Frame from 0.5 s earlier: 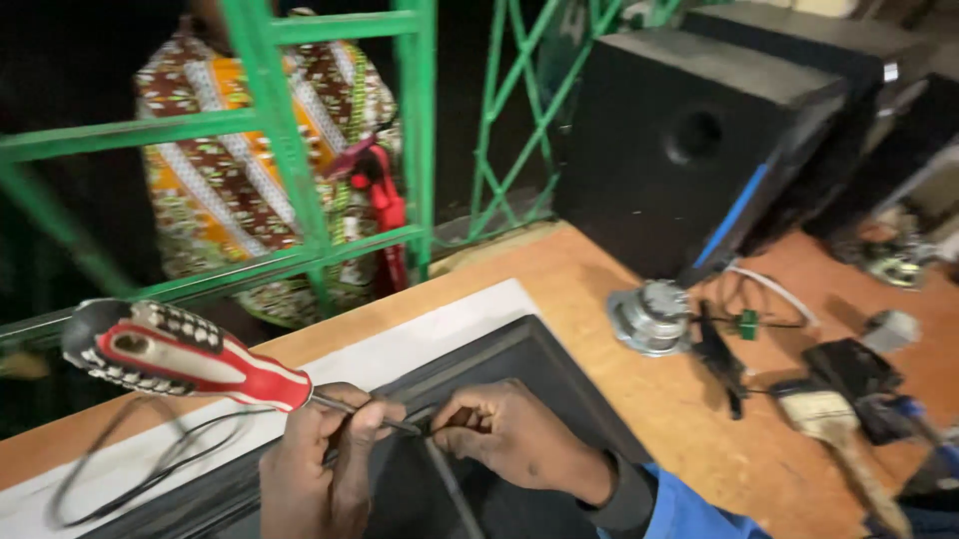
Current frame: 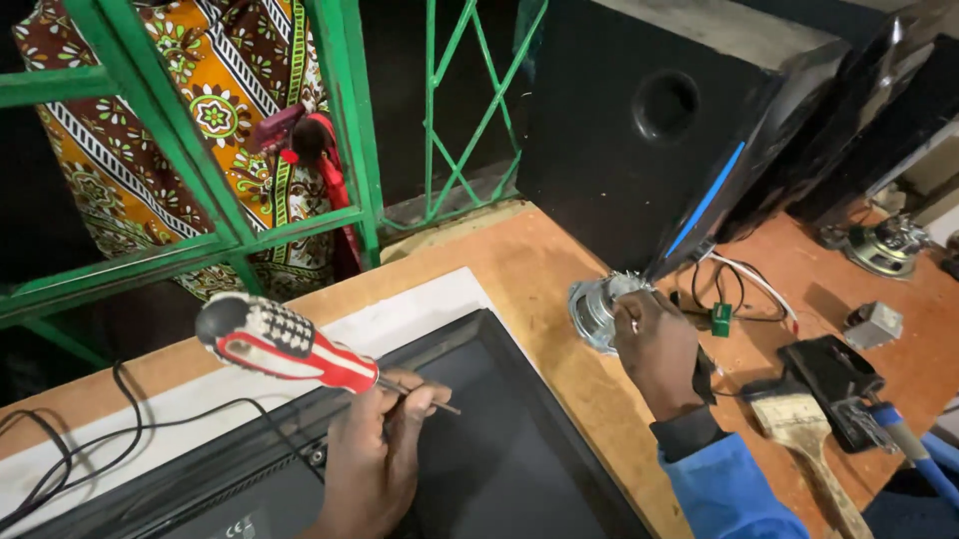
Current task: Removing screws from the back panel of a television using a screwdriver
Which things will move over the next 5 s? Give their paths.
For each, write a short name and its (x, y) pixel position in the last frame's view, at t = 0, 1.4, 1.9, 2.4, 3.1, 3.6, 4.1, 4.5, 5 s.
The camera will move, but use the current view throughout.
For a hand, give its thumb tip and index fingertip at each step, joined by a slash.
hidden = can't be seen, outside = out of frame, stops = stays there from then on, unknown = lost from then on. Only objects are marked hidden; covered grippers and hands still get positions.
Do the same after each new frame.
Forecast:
red, white and black screwdriver: (312, 356) (279, 345) (226, 317) (194, 326) (302, 367) (295, 361) (280, 341) (298, 345) (297, 348)
left hand: (424, 394)/(438, 398) (297, 479)/(286, 488) (313, 492)/(258, 429) (309, 499)/(247, 422) (316, 449)/(338, 427) (331, 422)/(329, 407) (330, 411)/(319, 407) (327, 429)/(318, 409) (323, 432)/(320, 402)
right hand: (622, 312)/(622, 311) (275, 366)/(263, 371) (192, 299)/(244, 367) (144, 288)/(229, 385) (152, 338)/(199, 361) (205, 319)/(213, 321) (203, 356)/(197, 357) (178, 416)/(219, 380) (180, 430)/(218, 392)

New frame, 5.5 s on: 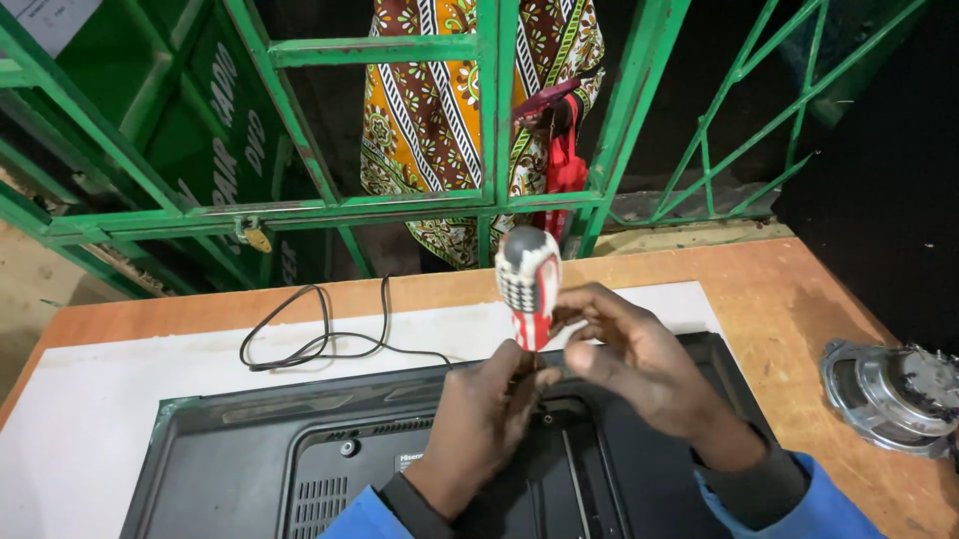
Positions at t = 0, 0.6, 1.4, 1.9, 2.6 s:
red, white and black screwdriver: (529, 302) (470, 290) (652, 325) (691, 399) (591, 451)
left hand: (552, 377)/(541, 365) (574, 378)/(565, 379) (725, 421)/(711, 426) (650, 485)/(664, 454) outside
right hand: (563, 361)/(544, 326) (570, 412)/(561, 411) (896, 383)/(916, 381) (662, 444)/(639, 398) (571, 471)/(608, 474)

